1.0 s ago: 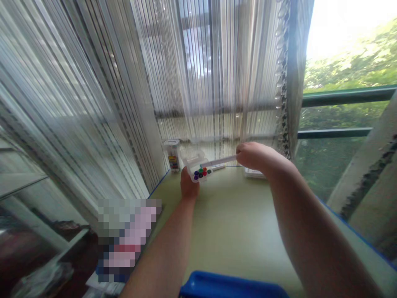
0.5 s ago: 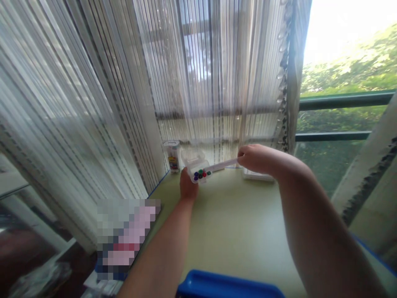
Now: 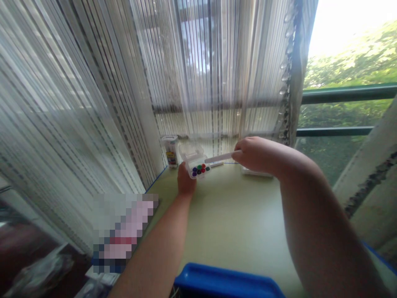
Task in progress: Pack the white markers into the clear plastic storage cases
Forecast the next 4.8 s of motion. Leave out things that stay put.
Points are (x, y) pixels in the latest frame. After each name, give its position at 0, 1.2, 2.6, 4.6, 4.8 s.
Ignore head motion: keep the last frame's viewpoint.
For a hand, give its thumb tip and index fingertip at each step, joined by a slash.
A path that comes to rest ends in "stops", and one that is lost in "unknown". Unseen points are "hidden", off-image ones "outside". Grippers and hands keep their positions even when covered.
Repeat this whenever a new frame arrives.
white marker with teal end: (221, 157) (209, 164) (206, 166) (199, 163) (205, 165)
white marker with yellow end: (216, 165) hidden hidden (212, 162) (230, 160)
right hand: (237, 155)/(240, 161) (212, 167)/(207, 165) (204, 165)/(210, 163) (217, 165)/(212, 163) (231, 165)/(230, 159)

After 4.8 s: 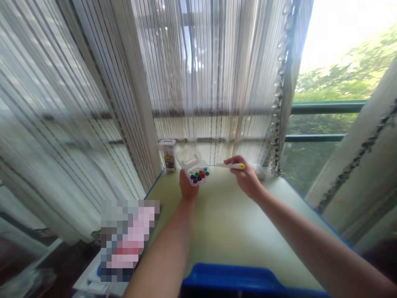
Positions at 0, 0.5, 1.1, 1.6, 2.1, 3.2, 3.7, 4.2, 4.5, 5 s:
clear plastic marker case with hinged lid: (197, 171) (222, 180) (226, 186) (224, 185) (222, 183) (233, 190) (232, 188) (230, 186) (230, 184) (228, 182)
white marker with teal end: (205, 169) hidden hidden hidden hidden (242, 192) (240, 190) (237, 189) (236, 186) hidden
white marker with yellow end: (231, 166) (260, 188) (237, 197) (227, 192) (223, 187) (228, 188) (226, 186) (224, 185) (222, 181) hidden
left hand: (196, 174)/(190, 170) (220, 183)/(215, 175) (225, 188)/(221, 180) (223, 188)/(218, 182) (221, 186)/(216, 180) (226, 189)/(225, 182) (225, 190)/(222, 178) (224, 189)/(221, 177) (223, 187)/(220, 176) (223, 183)/(216, 176)
right hand: (232, 171)/(231, 165) (262, 193)/(266, 189) (240, 204)/(236, 196) (226, 196)/(227, 192) (225, 193)/(221, 187) (246, 170)/(239, 174) (248, 171)/(240, 163) (242, 177)/(243, 165) (243, 179)/(244, 168) (243, 186)/(243, 170)

